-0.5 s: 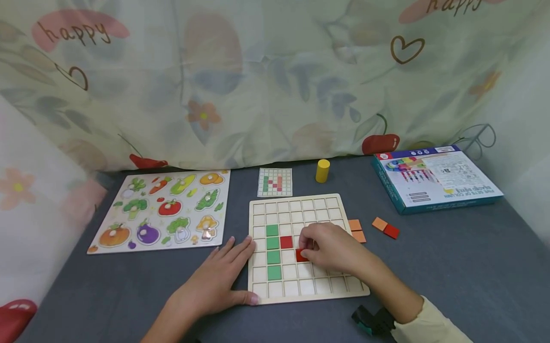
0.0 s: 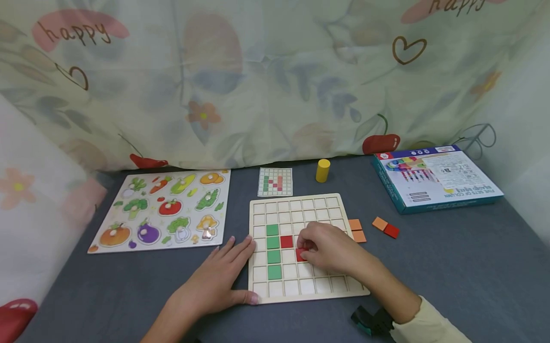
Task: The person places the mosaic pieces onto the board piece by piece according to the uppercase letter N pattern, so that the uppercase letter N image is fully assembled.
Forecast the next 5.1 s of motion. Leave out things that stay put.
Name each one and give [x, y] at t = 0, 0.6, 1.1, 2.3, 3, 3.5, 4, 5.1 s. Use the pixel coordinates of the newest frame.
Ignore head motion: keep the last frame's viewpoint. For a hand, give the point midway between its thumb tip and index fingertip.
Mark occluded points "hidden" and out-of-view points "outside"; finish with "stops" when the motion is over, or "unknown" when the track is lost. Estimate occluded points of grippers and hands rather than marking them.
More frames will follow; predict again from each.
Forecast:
red square tile: [392, 231] [392, 231] [392, 231] [391, 232] [384, 240] [367, 247] [349, 251] [319, 269]
right hand: [300, 250] [306, 247] [330, 243] [388, 232] [380, 234] [365, 239] [346, 245] [318, 261]

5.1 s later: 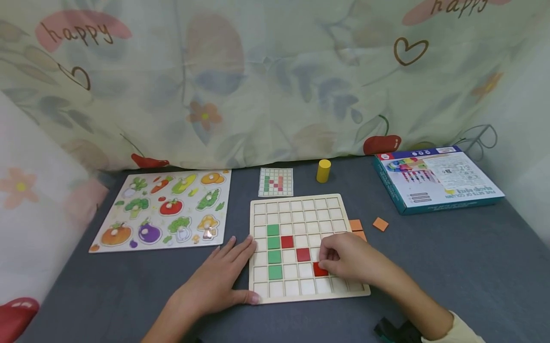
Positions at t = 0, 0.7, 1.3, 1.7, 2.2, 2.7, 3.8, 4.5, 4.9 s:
orange square tile: [381, 224] [379, 227] [377, 229] [378, 233] [375, 235] [375, 235] [363, 234] [331, 244] [318, 250]
right hand: [318, 261] [346, 229] [372, 227] [372, 231] [369, 229] [368, 228] [358, 226] [326, 235] [315, 240]

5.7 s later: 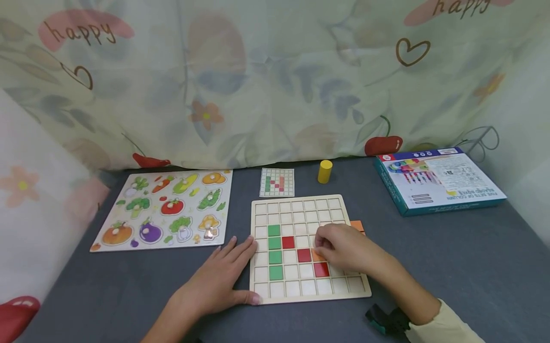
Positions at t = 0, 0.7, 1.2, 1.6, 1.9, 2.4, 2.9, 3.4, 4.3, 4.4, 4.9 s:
orange square tile: hidden hidden [360, 238] [360, 238] [363, 240] [363, 241] [352, 237] [327, 236] [317, 242] stops
right hand: [316, 248] [344, 234] [356, 237] [357, 237] [359, 237] [359, 235] [349, 230] [326, 230] [315, 234] [315, 234] [315, 239]

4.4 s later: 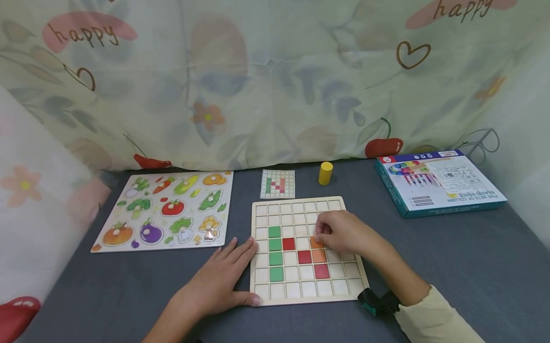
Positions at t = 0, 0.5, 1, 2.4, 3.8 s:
right hand: [315, 236] [316, 240] [331, 229] [358, 225] unknown

